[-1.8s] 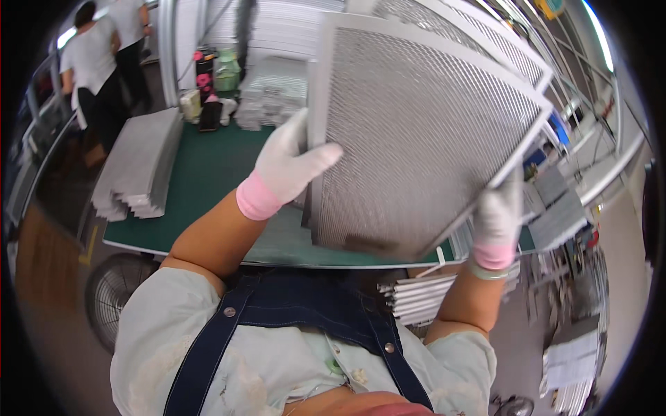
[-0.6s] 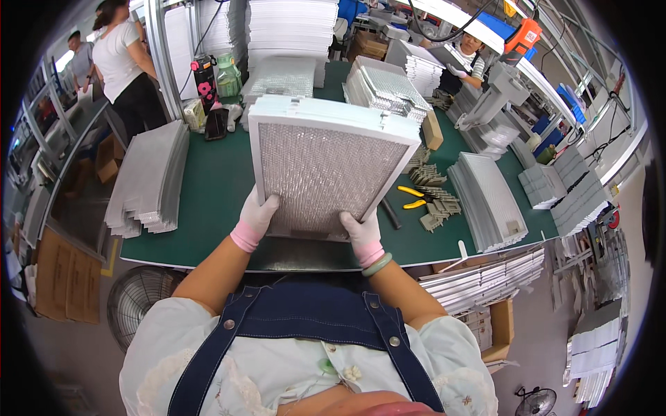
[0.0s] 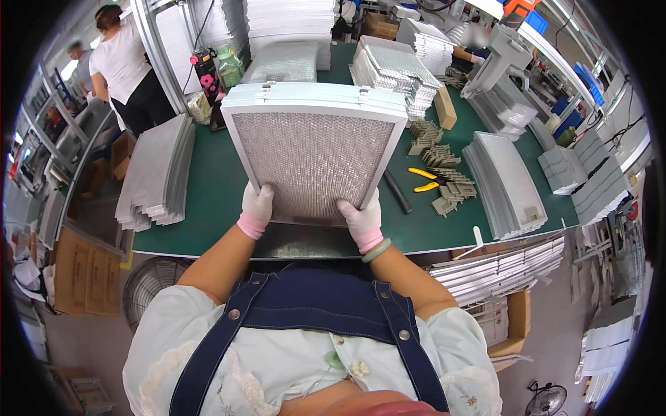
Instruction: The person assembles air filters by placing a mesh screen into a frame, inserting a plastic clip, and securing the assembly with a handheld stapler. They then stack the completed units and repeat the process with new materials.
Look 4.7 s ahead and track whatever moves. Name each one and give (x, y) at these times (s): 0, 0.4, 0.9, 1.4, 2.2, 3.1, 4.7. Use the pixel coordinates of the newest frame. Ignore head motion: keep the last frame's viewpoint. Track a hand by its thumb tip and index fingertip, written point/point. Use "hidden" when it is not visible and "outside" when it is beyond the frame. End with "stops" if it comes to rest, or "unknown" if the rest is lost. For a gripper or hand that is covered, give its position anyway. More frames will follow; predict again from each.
bundle of framed metal mesh filters: (312, 158) (311, 156) (324, 148) (328, 138) (208, 186) (45, 280) outside
left hand: (269, 182)/(268, 168) (269, 183)/(269, 166) (275, 182)/(272, 169) (292, 193)/(284, 180) (210, 275)/(187, 261) (47, 307)/(58, 314) outside
right hand: (335, 202)/(358, 180) (335, 200)/(357, 179) (338, 198)/(360, 180) (348, 203)/(368, 169) (265, 232)/(262, 220) (252, 251)/(246, 245) outside

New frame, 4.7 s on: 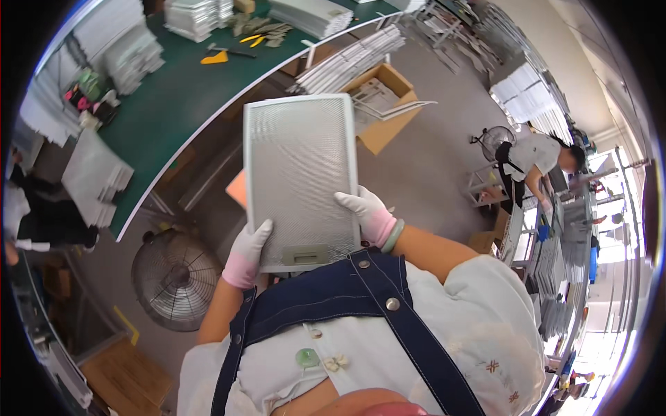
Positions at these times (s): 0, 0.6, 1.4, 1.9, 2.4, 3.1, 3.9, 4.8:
bundle of framed metal mesh filters: (302, 179) (481, 160) (506, 66) (485, 25) outside outside stops
left hand: (270, 222)/(274, 219) (413, 184)/(392, 180) (488, 67)/(482, 68) (471, 31)/(464, 29) outside outside outside outside
right hand: (335, 195)/(331, 189) (488, 174)/(480, 173) (512, 83)/(502, 81) (486, 40)/(476, 38) outside outside outside outside

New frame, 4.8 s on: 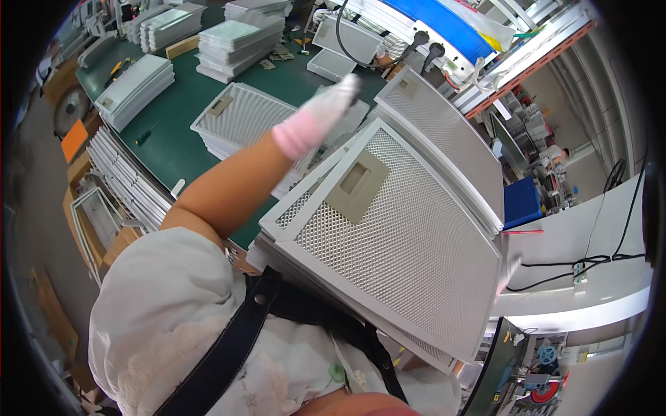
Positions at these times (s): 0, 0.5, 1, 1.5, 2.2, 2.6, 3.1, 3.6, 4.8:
single framed metal mesh filter: hidden hidden hidden hidden (342, 31) (342, 31) (342, 31) (342, 31) (306, 56)
left hand: (350, 80)/(360, 86) (325, 189)/(335, 162) (386, 109)/(402, 103) (333, 81)/(337, 67) (131, 363)/(128, 361) (128, 362)/(130, 361) (104, 351)/(106, 353) (80, 334)/(83, 334) (90, 270)/(92, 269)
right hand: (505, 257)/(494, 247) (479, 309)/(475, 291) (523, 250)/(509, 233) (501, 279)/(499, 269) (217, 309)/(217, 291) (321, 209)/(403, 192) (274, 151)/(352, 173) (94, 313)/(106, 311) (210, 58)/(222, 53)

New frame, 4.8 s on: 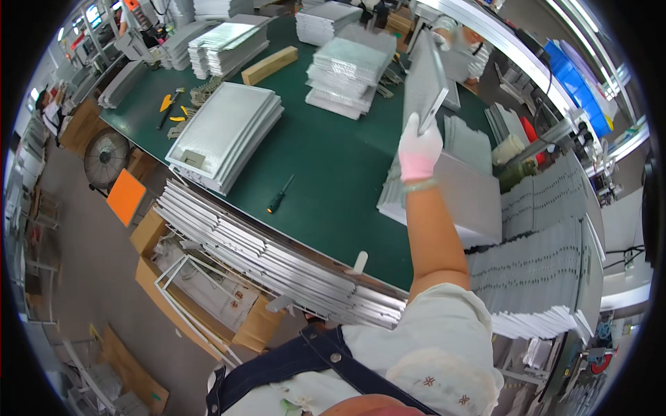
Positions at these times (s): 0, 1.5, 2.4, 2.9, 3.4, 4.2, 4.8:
single framed metal mesh filter: (425, 81) (341, 239) (325, 254) (316, 256) (308, 232) (305, 228) (445, 104)
left hand: (224, 360)/(221, 356) (255, 260)/(248, 236) (231, 299)/(222, 278) (219, 301)/(213, 288) (203, 292)/(204, 270) (212, 275)/(212, 258) (341, 203)/(341, 183)
right hand: (415, 115)/(422, 108) (426, 255)/(417, 223) (411, 243)/(418, 216) (401, 249)/(411, 222) (382, 270)/(372, 256) (392, 260)/(382, 248) (487, 156)/(480, 153)

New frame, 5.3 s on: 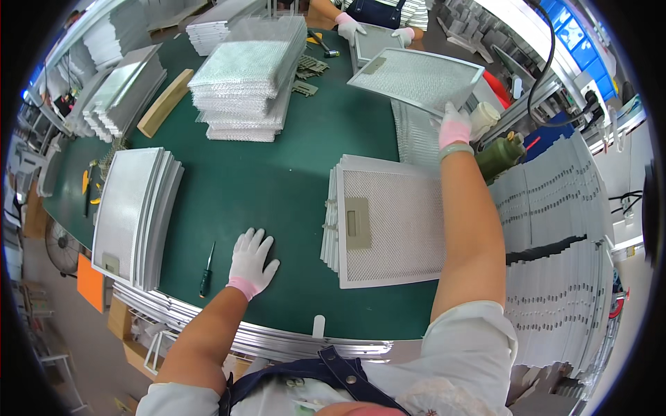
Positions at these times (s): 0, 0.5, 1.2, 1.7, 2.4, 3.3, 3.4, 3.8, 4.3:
single framed metal mesh filter: (418, 79) (401, 89) (410, 20) stops
right hand: (449, 102)/(448, 103) (433, 109)/(430, 112) (387, 133)/(395, 152) (406, 109)/(409, 114) (378, 123)/(386, 93) (431, 279)/(433, 267) (378, 331)/(369, 320) (388, 306)/(391, 311) (387, 308)/(390, 309)

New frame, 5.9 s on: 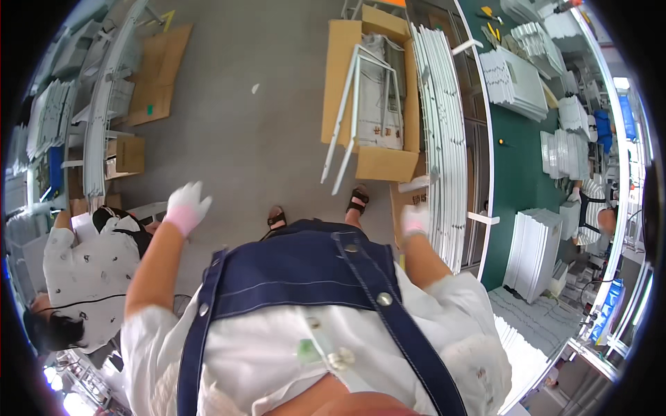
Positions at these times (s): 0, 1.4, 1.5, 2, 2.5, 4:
left hand: (208, 197)/(198, 188) outside outside outside outside outside
right hand: (409, 206)/(414, 211) (312, 79)/(314, 90) (301, 72)/(302, 83) outside outside outside

